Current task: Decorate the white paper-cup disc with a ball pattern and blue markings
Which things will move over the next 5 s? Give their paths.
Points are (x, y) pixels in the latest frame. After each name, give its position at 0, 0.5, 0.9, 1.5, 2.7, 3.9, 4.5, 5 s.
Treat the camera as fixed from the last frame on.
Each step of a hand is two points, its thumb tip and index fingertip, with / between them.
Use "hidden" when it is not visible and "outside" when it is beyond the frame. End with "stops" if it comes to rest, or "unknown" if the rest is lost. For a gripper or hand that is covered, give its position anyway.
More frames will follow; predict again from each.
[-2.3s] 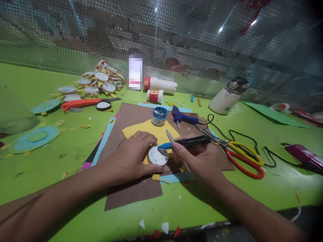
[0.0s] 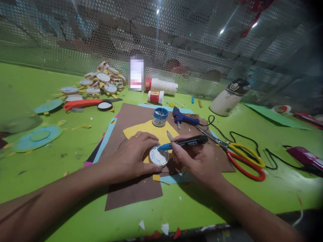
black marker with blue tip: (183, 143) (181, 145) (180, 145) (190, 144) (181, 144) (180, 147) (196, 138) (188, 141)
right hand: (172, 145)/(172, 145) (169, 147)/(169, 145) (169, 149)/(168, 146) (175, 146)/(176, 144) (169, 146)/(170, 151) (168, 148)/(168, 150) (184, 135)/(183, 140) (180, 139)/(176, 139)

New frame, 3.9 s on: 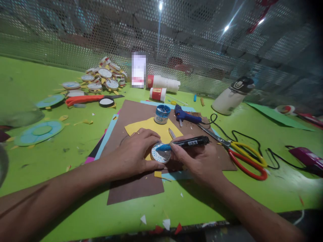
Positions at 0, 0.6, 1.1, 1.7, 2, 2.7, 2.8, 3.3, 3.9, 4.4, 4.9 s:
black marker with blue tip: (183, 144) (199, 135) (191, 138) (183, 143) (184, 143) (190, 139) (190, 140) (185, 141) (185, 141) (183, 142) (199, 139)
right hand: (171, 145)/(171, 146) (187, 132)/(186, 137) (183, 136)/(179, 136) (173, 146)/(172, 143) (172, 147)/(171, 144) (177, 139)/(177, 142) (177, 139)/(177, 142) (174, 142)/(172, 142) (174, 143)/(173, 141) (172, 143)/(171, 144) (182, 136)/(187, 147)

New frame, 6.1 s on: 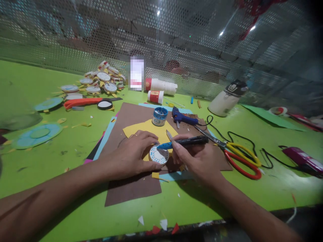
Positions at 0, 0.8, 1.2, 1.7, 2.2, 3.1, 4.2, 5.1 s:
black marker with blue tip: (183, 143) (180, 148) (194, 140) (185, 144) (183, 146) (180, 147) (183, 146) (181, 144)
right hand: (171, 143)/(171, 142) (168, 150)/(167, 150) (181, 135)/(183, 140) (174, 144)/(172, 141) (171, 145)/(170, 146) (167, 149)/(168, 150) (170, 146)/(171, 145) (169, 143)/(171, 146)

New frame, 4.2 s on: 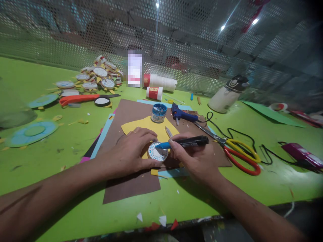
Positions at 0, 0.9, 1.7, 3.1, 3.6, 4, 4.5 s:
black marker with blue tip: (182, 143) (180, 141) (190, 138) (179, 141) (175, 150) (186, 146) (186, 143)
right hand: (169, 143)/(170, 142) (168, 140)/(170, 143) (178, 132)/(178, 137) (168, 144)/(168, 140) (164, 154)/(162, 151) (171, 147)/(171, 143) (174, 142)/(174, 140)

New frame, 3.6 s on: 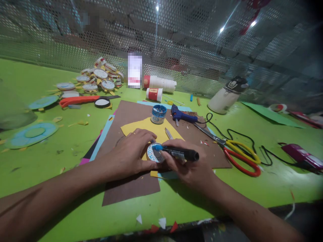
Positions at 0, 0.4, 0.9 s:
black marker with blue tip: (175, 151) (186, 147) (186, 145)
right hand: (164, 155)/(162, 152) (171, 148)/(171, 144) (174, 144)/(173, 142)

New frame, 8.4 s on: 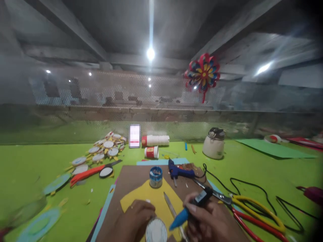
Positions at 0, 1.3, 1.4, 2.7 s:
black marker with blue tip: (191, 208) (177, 220) (176, 221) (182, 214)
right hand: (188, 201)/(186, 205) (163, 225)/(165, 223) (161, 226)/(164, 223) (168, 215)/(169, 213)

